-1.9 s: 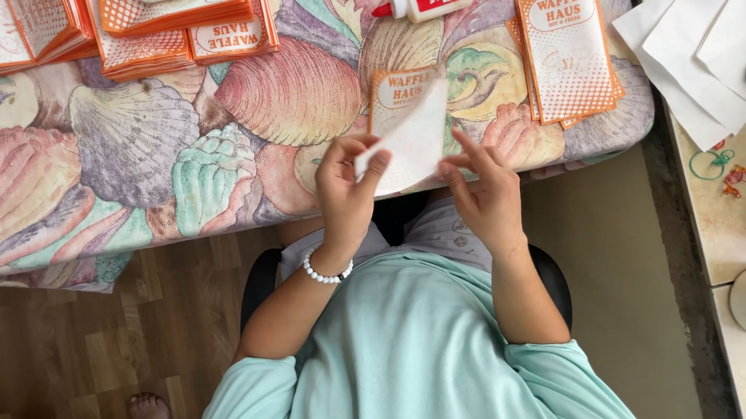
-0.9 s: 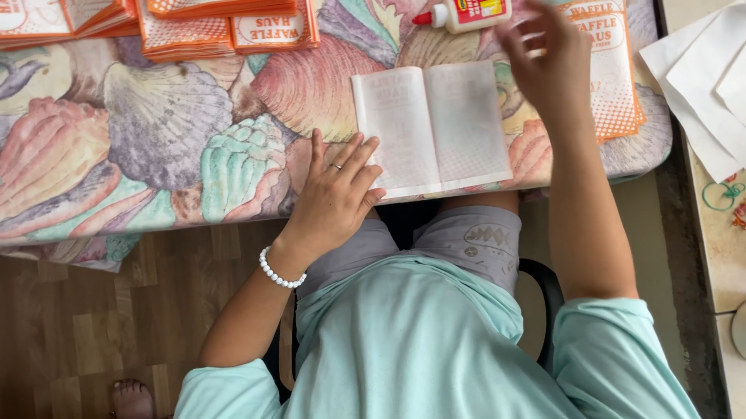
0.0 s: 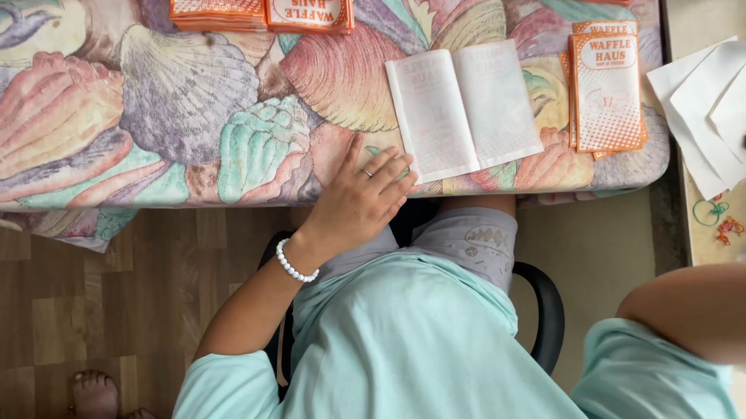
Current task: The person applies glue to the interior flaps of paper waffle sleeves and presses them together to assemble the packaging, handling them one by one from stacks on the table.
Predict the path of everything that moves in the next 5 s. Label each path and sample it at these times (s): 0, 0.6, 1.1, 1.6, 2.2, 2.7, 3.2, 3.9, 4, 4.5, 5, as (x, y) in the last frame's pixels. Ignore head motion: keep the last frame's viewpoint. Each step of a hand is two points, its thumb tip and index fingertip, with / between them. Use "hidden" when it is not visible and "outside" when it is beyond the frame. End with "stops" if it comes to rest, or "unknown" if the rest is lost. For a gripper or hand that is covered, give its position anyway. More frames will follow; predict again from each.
white glue bottle with red tip: (549, 117) (580, 189) (489, 169) (473, 172) (483, 169) (497, 166) (532, 160) (576, 152) (582, 152) (611, 147) (633, 150)
left hand: (408, 198)/(419, 173) (402, 203)/(416, 187) (397, 209)/(418, 187) (393, 209)/(417, 187) (393, 210)/(416, 187) (393, 209)/(417, 186) (394, 207)/(417, 184) (395, 207)/(417, 185) (393, 205)/(417, 185) (394, 206)/(416, 186) (389, 202)/(417, 185)
right hand: (547, 71)/(590, 49) (565, 179)/(600, 175) (474, 161)/(498, 167) (457, 165)/(482, 168) (467, 160)/(492, 165) (484, 156)/(508, 166) (525, 148)/(557, 141) (569, 135)/(590, 148) (577, 135)/(596, 147) (608, 130)/(632, 129) (645, 134)/(642, 142)

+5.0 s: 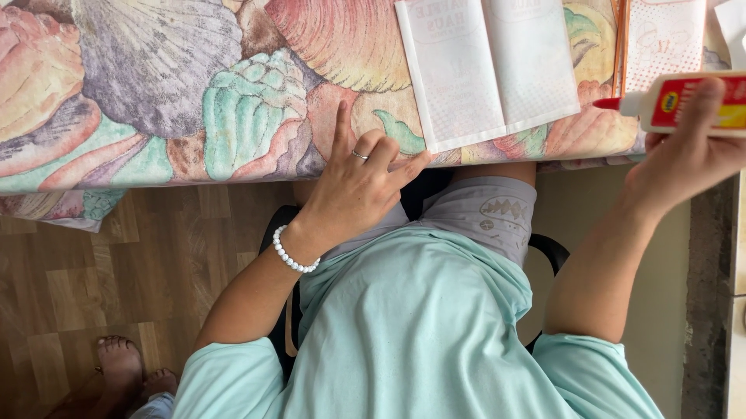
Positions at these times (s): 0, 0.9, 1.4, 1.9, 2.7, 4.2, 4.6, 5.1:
orange and white paper waffle sleeve: (487, 64) (474, 55) (473, 60) (461, 69) (450, 62) (494, 84) (579, 122) (523, 174)
white glue bottle with red tip: (694, 105) (486, 83) (476, 43) (462, 2) outside outside stops
left hand: (399, 172)/(431, 152) (383, 165)/(427, 151) (390, 169)/(426, 152) (393, 168)/(424, 149) (393, 166)/(421, 148) (410, 185)/(360, 138) (418, 70)/(452, 83) (478, 146)/(487, 84)
right hand: (713, 84)/(704, 94) (470, 78)/(499, 72) (462, 36)/(496, 30) outside outside (493, 27)/(496, 10) (665, 94)/(681, 85) (663, 195)/(673, 149)

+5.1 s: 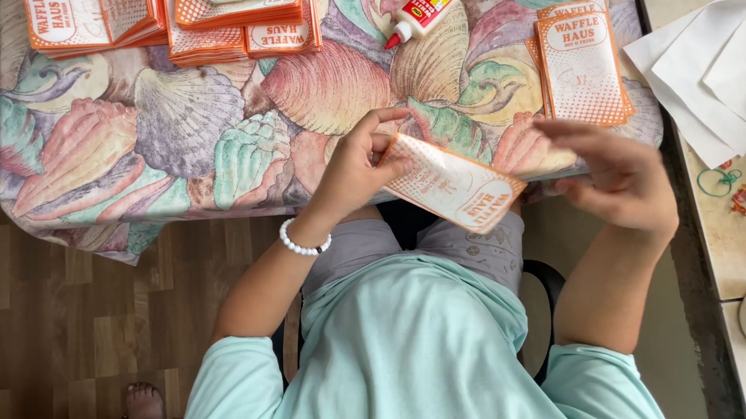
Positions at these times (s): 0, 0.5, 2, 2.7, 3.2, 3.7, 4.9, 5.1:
orange and white paper waffle sleeve: (452, 183) (452, 180) (431, 161) (425, 127) (451, 177) (454, 204) (443, 186) (453, 171)
left hand: (412, 163)/(409, 116) (444, 180)/(442, 167) (389, 130)/(368, 101) (377, 105)/(352, 82) (431, 180)/(424, 163) (424, 199)/(415, 191) (405, 182)/(399, 180) (397, 141)/(394, 147)
right hand: (563, 187)/(552, 147) (448, 194)/(460, 175) (468, 192)/(483, 143) (451, 187)/(485, 138) (472, 158)/(483, 162) (480, 188)/(495, 187) (488, 167)/(564, 93) (460, 94)/(499, 27)

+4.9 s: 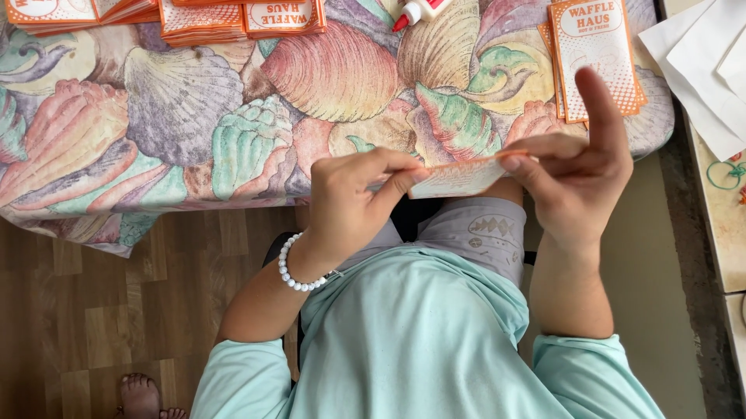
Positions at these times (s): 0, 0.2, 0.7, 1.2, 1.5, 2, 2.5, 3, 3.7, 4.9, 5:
orange and white paper waffle sleeve: (460, 177) (469, 161) (433, 117) stops
left hand: (422, 172)/(415, 169) (411, 129)/(407, 135) (376, 126)/(368, 112) (408, 151)/(417, 115) (407, 152)/(415, 105) (409, 153)/(414, 106) (414, 157)/(410, 103) (414, 158)/(409, 104) (414, 156)/(409, 104) (404, 158)/(405, 103) (404, 158)/(405, 104)
right hand: (507, 157)/(592, 79) (478, 80)/(524, 7) (418, 142)/(417, 143) (446, 147)/(441, 146) (458, 138)/(441, 142) (471, 139)/(455, 140) (484, 141)/(463, 140) (482, 137)/(472, 136) (475, 78)/(464, 60) (499, 156)/(457, 139) (503, 153)/(461, 140)

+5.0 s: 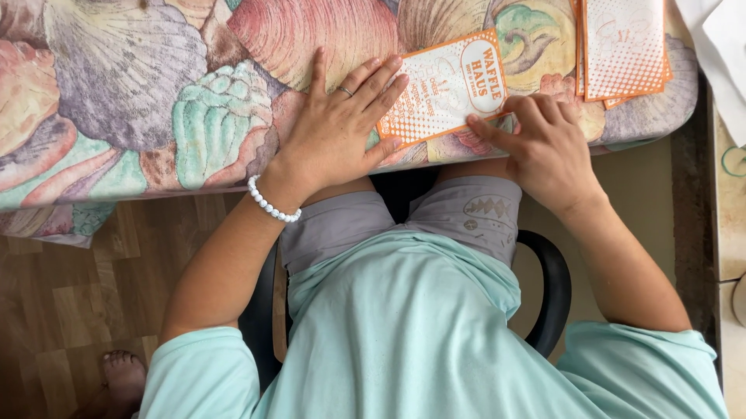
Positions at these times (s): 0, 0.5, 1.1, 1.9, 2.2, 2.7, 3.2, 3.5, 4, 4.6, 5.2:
orange and white paper waffle sleeve: (438, 90) (436, 90) (473, 133) (633, 2) outside hidden hidden hidden hidden hidden hidden
thin stack of orange waffle sleeves: (624, 41) (624, 41) (624, 41) (624, 41) (632, 20) outside (643, 59) (643, 73) (648, 74) (609, 30) outside
left hand: (402, 141)/(405, 76) (402, 142)/(405, 75) (453, 218)/(438, 140) (590, 32)/(567, 36) outside/(574, 3) outside (626, 77)/outside (630, 84)/outside (644, 77)/outside (585, 48)/(591, 33) outside
right hand: (511, 135)/(467, 120) (493, 64)/(440, 45) (499, 177)/(530, 146) (652, 21)/outside (610, 55)/(677, 19) (623, 46)/(677, 16) (613, 71)/outside (607, 77)/outside (603, 81)/(689, 8) (570, 74)/(614, 22) unknown

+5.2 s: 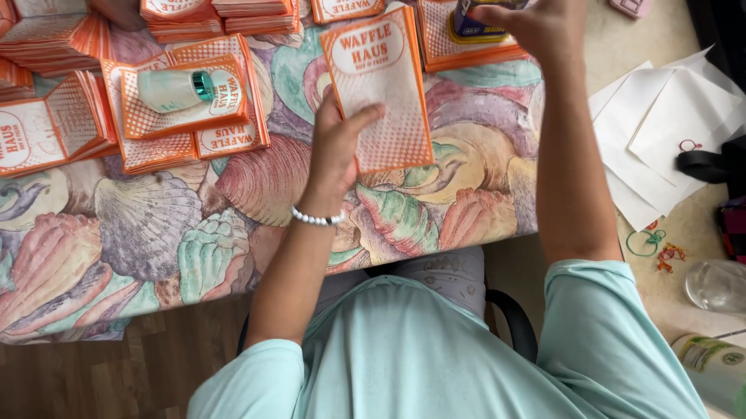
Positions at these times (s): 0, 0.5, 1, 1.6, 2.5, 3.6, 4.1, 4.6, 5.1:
thin stack of orange waffle sleeves: (378, 91) (433, 4) (473, 27) hidden hidden hidden hidden hidden hidden
thick stack of orange waffle sleeves: (469, 42) (469, 42) (469, 42) (472, 22) (459, 111) (416, 174) (408, 173) (405, 172) (399, 175)
blue tin can with yellow lid: (539, 26) (586, 19) (554, 97) stops
left hand: (383, 110)/(365, 84) (438, 5)/outside (435, 5)/(456, 8) (426, 47)/(423, 13) (402, 134)/(390, 94) (361, 157)/(377, 158) (401, 256)/(402, 135) (376, 222)/(399, 125) (376, 220)/(389, 133)

